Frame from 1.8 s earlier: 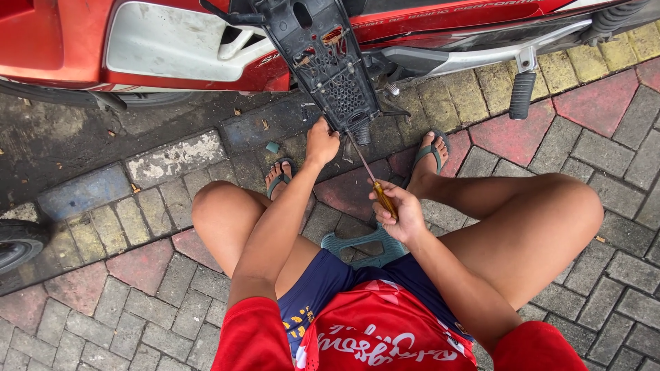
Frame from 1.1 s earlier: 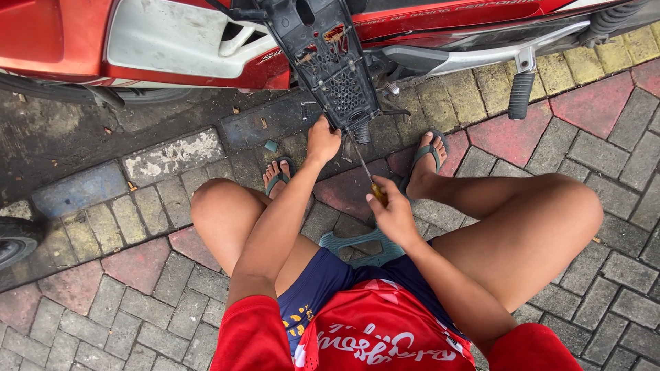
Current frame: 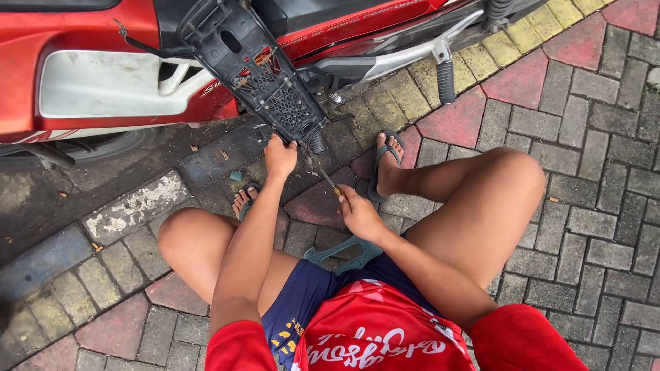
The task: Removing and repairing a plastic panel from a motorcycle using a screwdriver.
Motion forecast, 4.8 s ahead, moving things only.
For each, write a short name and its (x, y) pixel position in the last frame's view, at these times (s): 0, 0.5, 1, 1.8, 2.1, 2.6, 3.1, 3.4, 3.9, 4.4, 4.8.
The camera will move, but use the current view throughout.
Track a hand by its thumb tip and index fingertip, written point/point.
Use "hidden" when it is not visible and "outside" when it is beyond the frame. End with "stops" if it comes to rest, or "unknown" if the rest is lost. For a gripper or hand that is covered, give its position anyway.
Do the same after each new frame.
right hand: (341, 198)/(336, 188) (346, 191)/(341, 184) (364, 197)/(347, 179) (334, 204)/(333, 184) (336, 204)/(339, 183) (353, 192)/(347, 182) (347, 193)/(343, 180) (348, 194)/(344, 180) (352, 190)/(344, 183) (347, 191)/(340, 181) (342, 196)/(334, 183)

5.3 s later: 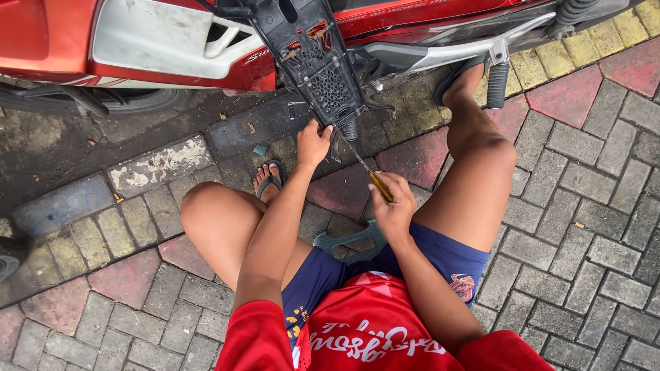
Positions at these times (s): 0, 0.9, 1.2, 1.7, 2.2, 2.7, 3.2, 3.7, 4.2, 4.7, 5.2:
right hand: (374, 183)/(377, 171) (376, 181)/(380, 172) (376, 181)/(372, 175) (384, 181)/(375, 169) (374, 188)/(370, 168) (356, 199)/(355, 173) (368, 183)/(362, 171) (378, 183)/(361, 174) (365, 186)/(362, 171) (384, 186)/(364, 172) (366, 188)/(363, 174)

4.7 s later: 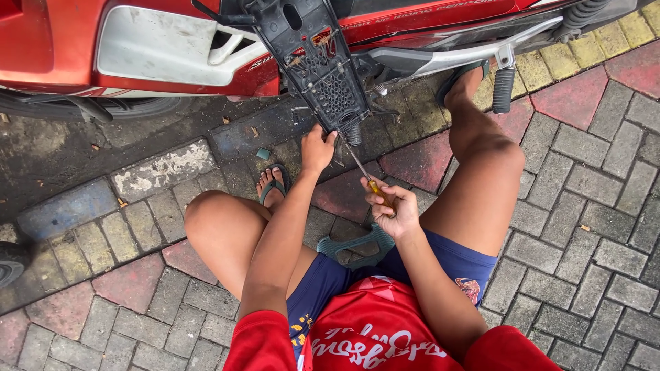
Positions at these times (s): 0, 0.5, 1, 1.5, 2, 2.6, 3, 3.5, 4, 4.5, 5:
right hand: (386, 190)/(367, 176) (369, 193)/(365, 179) (379, 186)/(363, 174) (364, 195)/(362, 175) (375, 190)/(365, 173) (378, 192)/(364, 177) (366, 194)/(363, 178) (381, 195)/(366, 173) (365, 195)/(361, 174) (382, 191)/(368, 174) (366, 194)/(364, 176)

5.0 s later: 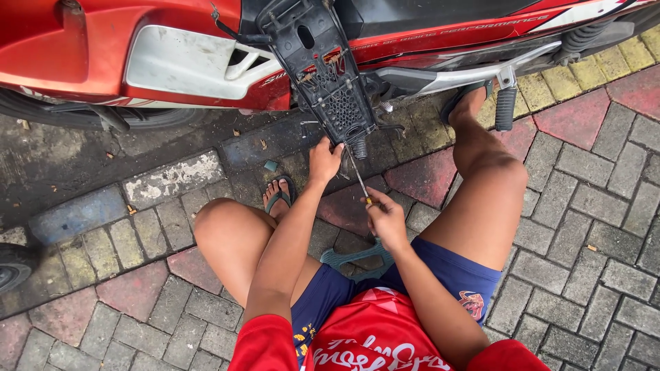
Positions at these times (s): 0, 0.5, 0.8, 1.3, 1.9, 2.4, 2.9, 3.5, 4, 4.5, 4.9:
yellow-handled screwdriver: (364, 190) (368, 192) (368, 192) (370, 191) (379, 196) (377, 193) (370, 190) stops
left hand: (341, 146)/(335, 146) (342, 145)/(336, 146) (341, 145)/(335, 146) (341, 145)/(335, 145) (344, 150)/(334, 147) (344, 146)/(335, 145) (331, 146)/(322, 137) stops
right hand: (370, 206)/(368, 189) (373, 204)/(370, 191) (370, 207)/(372, 189) (378, 205)/(372, 191) (385, 210)/(379, 197) (384, 207)/(378, 193) (377, 205)/(371, 190) stops

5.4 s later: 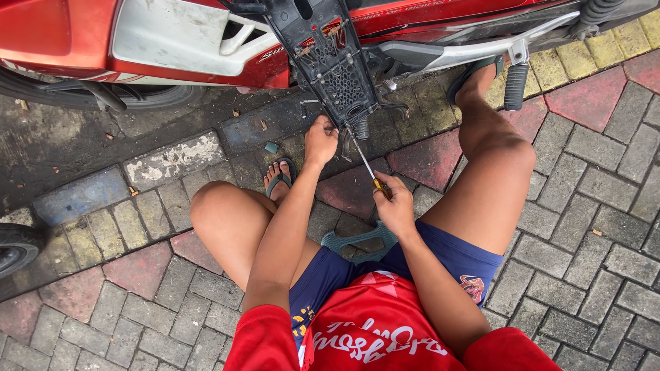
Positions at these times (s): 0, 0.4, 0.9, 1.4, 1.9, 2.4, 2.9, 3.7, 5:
left hand: (336, 131)/(334, 121) (336, 134)/(336, 122) (336, 135)/(335, 124) (339, 131)/(336, 124) (341, 123)/(338, 131) (347, 130)/(342, 129) (344, 127)/(341, 129) (335, 127)/(340, 123) (337, 131)/(348, 125)

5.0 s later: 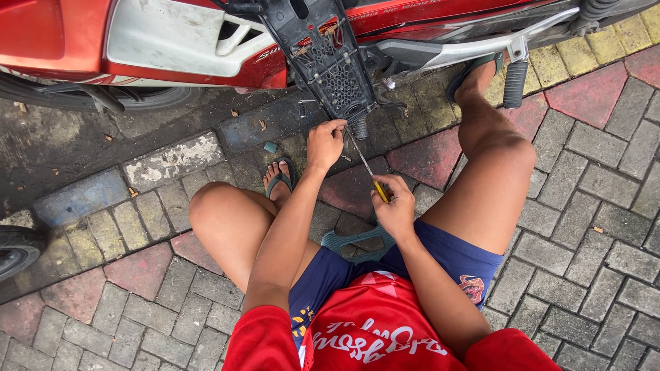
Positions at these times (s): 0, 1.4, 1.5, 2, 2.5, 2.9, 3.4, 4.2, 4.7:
right hand: (377, 192)/(374, 176) (389, 185)/(383, 173) (389, 186)/(383, 174) (377, 191)/(380, 178) (377, 189)/(379, 177) (384, 189)/(376, 179) (373, 188)/(372, 181) (382, 183)/(382, 173) (386, 181)/(386, 172)

